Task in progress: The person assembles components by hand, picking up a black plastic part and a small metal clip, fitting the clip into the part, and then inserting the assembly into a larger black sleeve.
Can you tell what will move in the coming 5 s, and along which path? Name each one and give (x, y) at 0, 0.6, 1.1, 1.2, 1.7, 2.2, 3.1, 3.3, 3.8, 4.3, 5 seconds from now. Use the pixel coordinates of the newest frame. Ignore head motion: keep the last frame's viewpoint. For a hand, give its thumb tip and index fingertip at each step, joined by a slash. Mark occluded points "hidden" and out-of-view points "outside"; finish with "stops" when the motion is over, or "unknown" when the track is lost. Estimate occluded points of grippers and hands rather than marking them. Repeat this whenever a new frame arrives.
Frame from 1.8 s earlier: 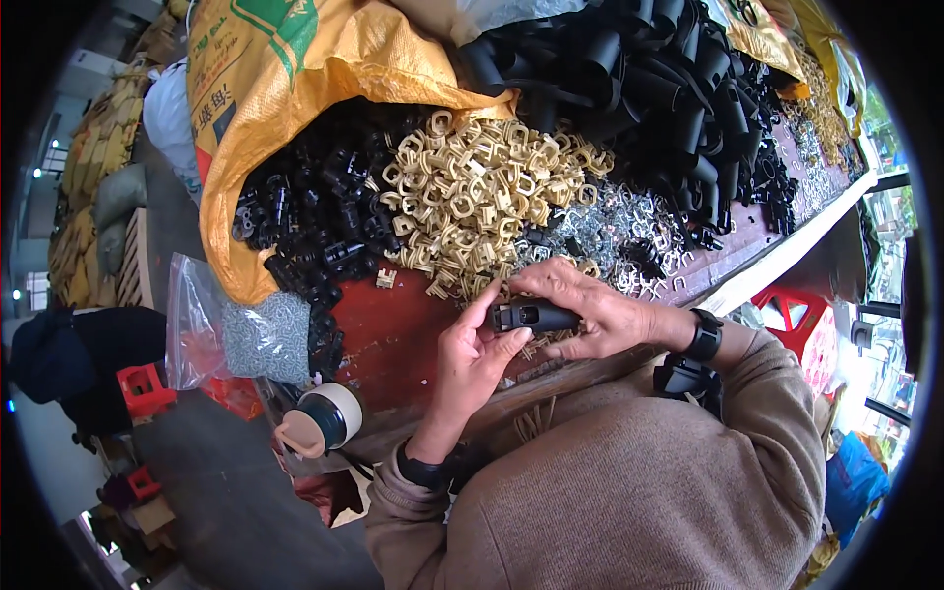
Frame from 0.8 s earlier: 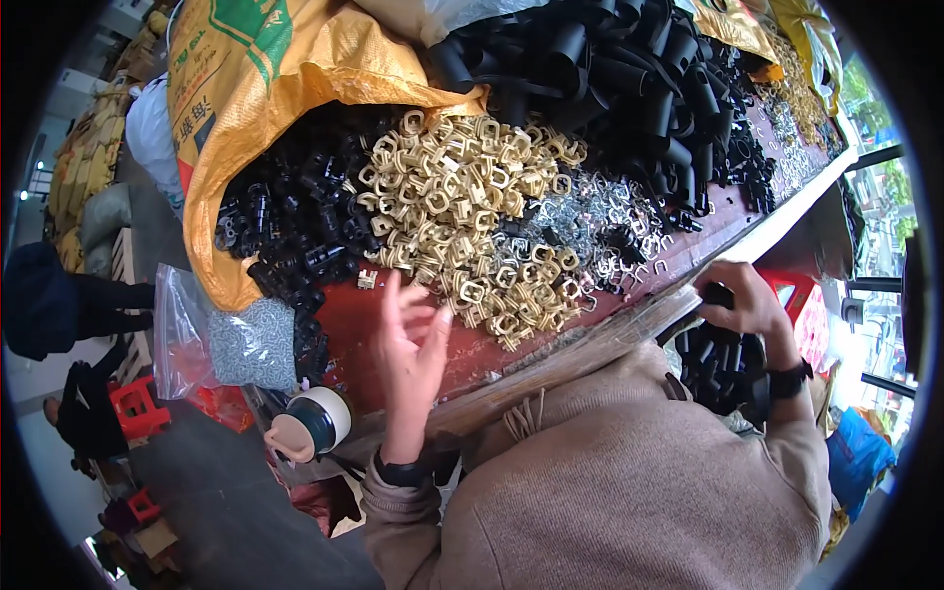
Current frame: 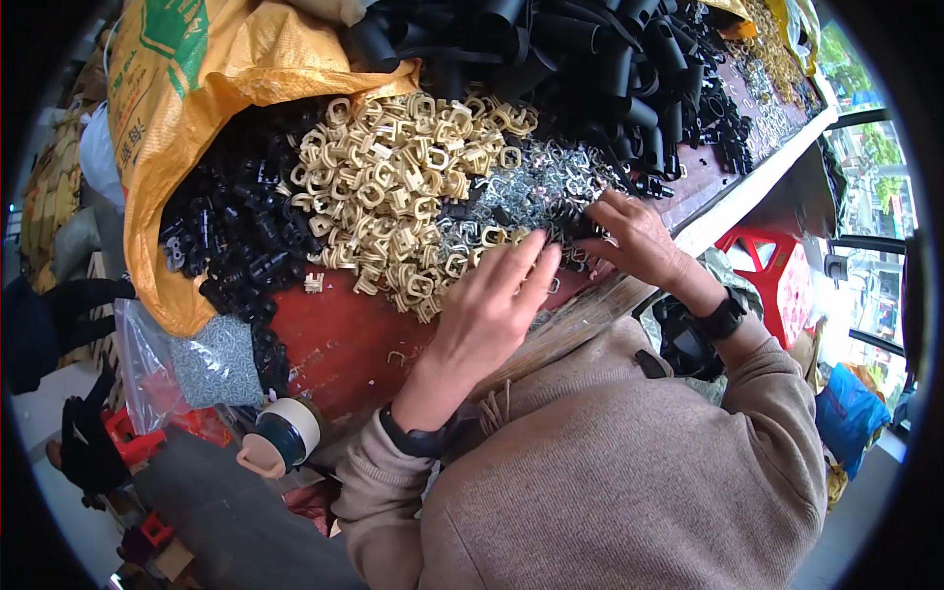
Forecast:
small black plastic part: hidden (354, 280) (413, 297) (432, 300) (493, 294) (497, 295) (444, 298) (465, 291) (474, 284) (490, 303) (470, 289)
left hand: (538, 287)/(545, 246) (349, 282)/(370, 266) (440, 299)/(437, 281) (459, 305)/(457, 279) (474, 310)/(496, 283) (488, 316)/(503, 295) (426, 312)/(440, 302) (447, 306)/(462, 290) (459, 299)/(471, 281) (465, 321)/(498, 281) (447, 307)/(471, 284)
right hand: (588, 240)/(599, 213) (626, 242)/(622, 233) (623, 237)/(620, 228) (616, 239)/(617, 231) (518, 314)/(515, 298) (519, 326)/(526, 312) (568, 232)/(569, 222) (567, 238)/(563, 219) (550, 223)/(554, 225) (507, 284)/(505, 303) (498, 289)/(493, 278)

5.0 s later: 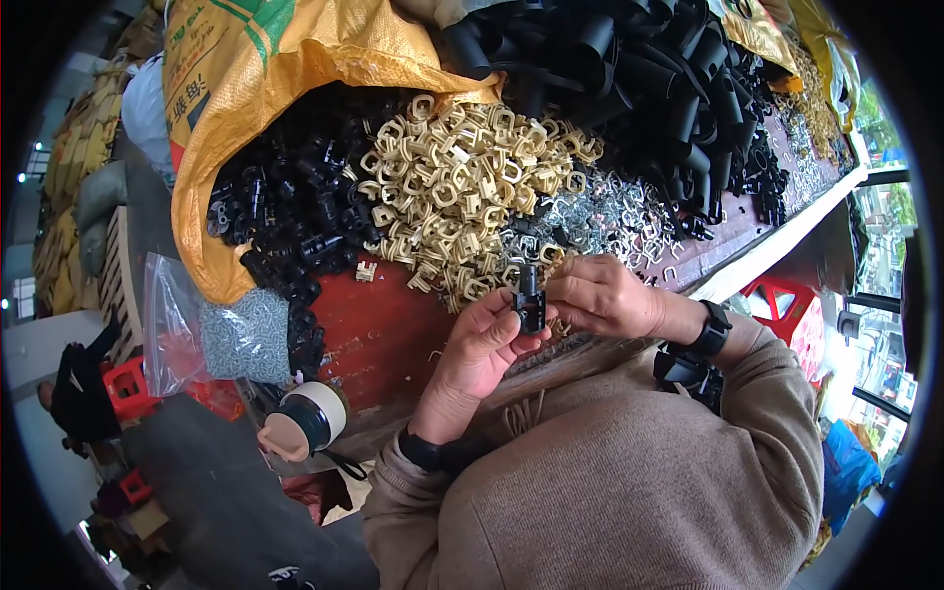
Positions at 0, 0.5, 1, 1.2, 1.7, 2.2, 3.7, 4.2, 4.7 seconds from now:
small black plastic part: (529, 301) (524, 292) (532, 294) (536, 291) (540, 293) (524, 305) (486, 276) (499, 271) (501, 273)
left hand: (508, 315)/(529, 296) (509, 310)/(525, 295) (518, 316)/(532, 296) (521, 317)/(535, 293) (529, 318)/(535, 293) (510, 319)/(520, 293) (471, 299)/(488, 274) (490, 299)/(492, 274) (488, 300)/(494, 273)
right hand: (554, 304)/(552, 293) (548, 308)/(547, 304) (554, 323)/(551, 311) (558, 325)/(555, 313) (572, 334)/(557, 318) (544, 319)/(549, 299) (530, 275)/(526, 276) (513, 265)/(515, 270) (524, 282)/(520, 276)

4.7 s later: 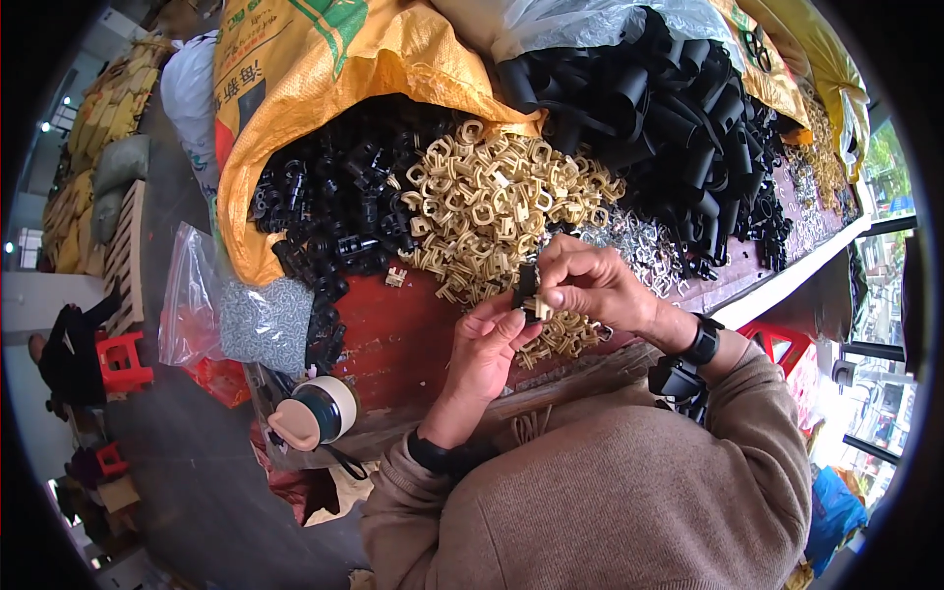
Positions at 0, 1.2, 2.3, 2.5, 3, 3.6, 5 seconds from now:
small black plastic part: (527, 291) (535, 324) (540, 293) (549, 306) (532, 344) (505, 297) (545, 324)
beige plastic clip: (540, 307) (528, 339) (538, 311) (538, 316) (523, 355) hidden (530, 328)
left hand: (512, 314)/(519, 291) (524, 344)/(533, 322) (531, 319)/(537, 299) (532, 326)/(540, 306) (524, 361)/(532, 353) (510, 313)/(510, 293) (526, 330)/(533, 313)
right hand: (550, 298)/(546, 293) (575, 311)/(578, 300) (556, 323)/(547, 304) (554, 330)/(549, 301) (595, 350)/(593, 316) (529, 288)/(526, 272) (683, 230)/(697, 213)

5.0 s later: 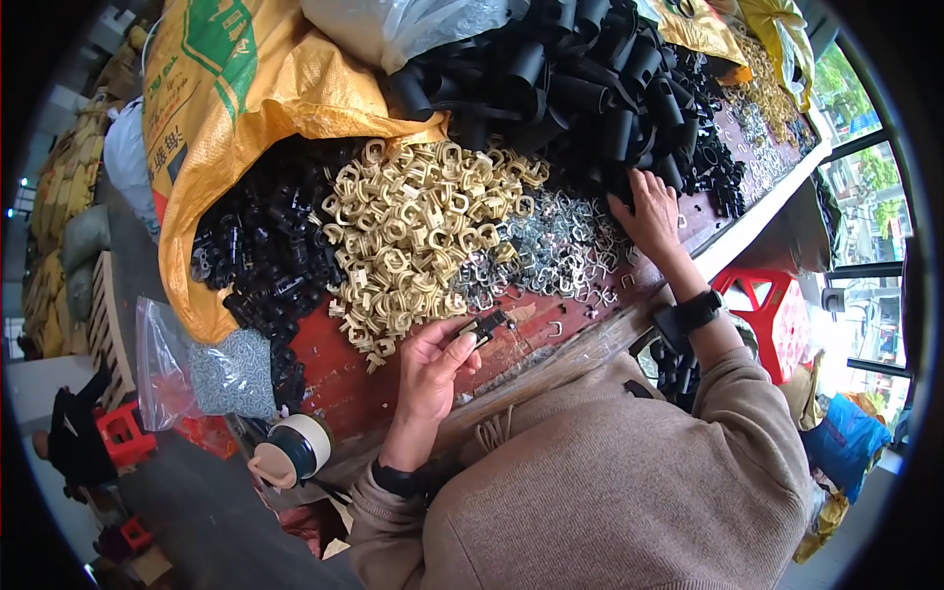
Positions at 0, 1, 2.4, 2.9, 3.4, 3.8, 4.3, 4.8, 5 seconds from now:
small black plastic part: (485, 326) (479, 336) (478, 330) (472, 352) hidden hidden hidden hidden hidden
black plastic sleeve: (621, 186) (523, 317) (518, 332) (508, 347) (498, 351) (655, 296) hidden hidden hidden
left hand: (466, 337)/(473, 317) (490, 342)/(490, 319) (477, 336)/(465, 299) (421, 285)/(439, 269) (452, 274)/(478, 256) (371, 314)/(355, 292) (339, 323)/(317, 309) (358, 312)/(349, 299) (356, 320)/(342, 302)
right hand: (622, 197)/(633, 176) (541, 284)/(505, 303) (556, 383)/(458, 314) (558, 358)/(457, 340) (529, 352)/(462, 342) (687, 280)/(631, 291) (693, 356)/(697, 354) (622, 345)/(606, 329) (616, 341)/(598, 324)

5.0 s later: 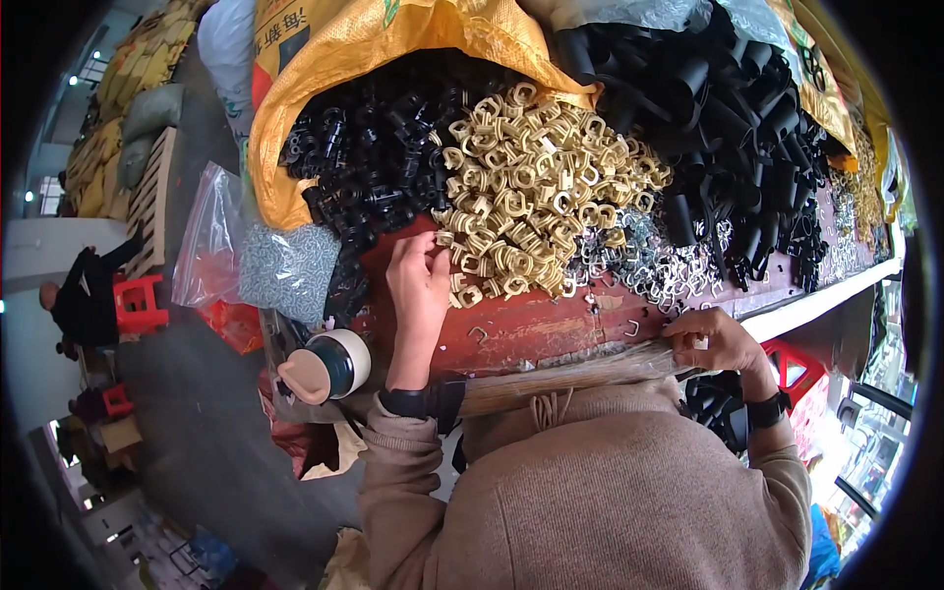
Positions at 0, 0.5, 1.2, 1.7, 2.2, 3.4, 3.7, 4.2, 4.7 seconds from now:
left hand: (440, 253)/(432, 230) (429, 258)/(422, 242) (479, 266)/(481, 262) (609, 299)/(614, 290) (609, 301)/(609, 277) (599, 274)/(590, 282) (596, 273)/(584, 281) (604, 277)/(606, 277) (596, 272)/(590, 276)
right hand: (679, 362)/(669, 340) (672, 350)/(666, 326) (665, 347)/(659, 323) (616, 309)/(602, 316) (620, 301)/(617, 312) (609, 291)/(609, 290) (607, 293)/(607, 290) (614, 284)/(610, 288) (617, 290)/(617, 292)

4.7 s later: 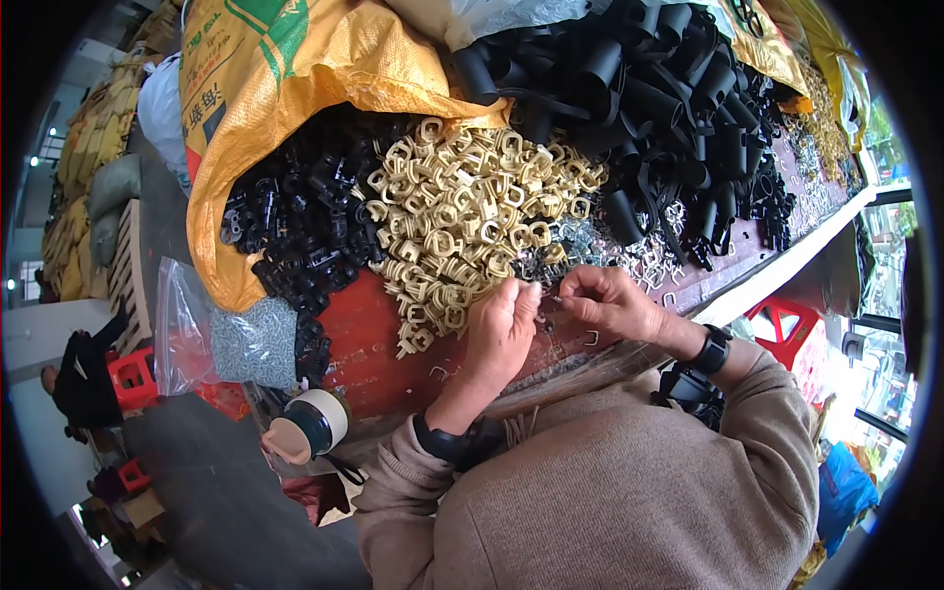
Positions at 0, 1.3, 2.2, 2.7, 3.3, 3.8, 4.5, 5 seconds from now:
small black plastic part: hidden hidden (362, 295) (428, 299) (518, 304) (529, 311) (535, 328) (525, 317)
small metal clip: (558, 299) (568, 291) (537, 303) (519, 310) (531, 317) hidden hidden hidden
left hand: (541, 291)/(536, 296) (543, 299)/(541, 284) (375, 293)/(369, 282) (492, 277)/(506, 265) (494, 297)/(515, 288) (510, 321)/(527, 308) (526, 339)/(539, 320) (516, 334)/(529, 318)
right hand: (565, 305)/(568, 306) (574, 292)/(574, 298) (584, 305)/(589, 305) (547, 326)/(547, 322) (549, 324)/(544, 313) (547, 336)/(550, 320) (549, 344)/(560, 332) (541, 339)/(542, 329)

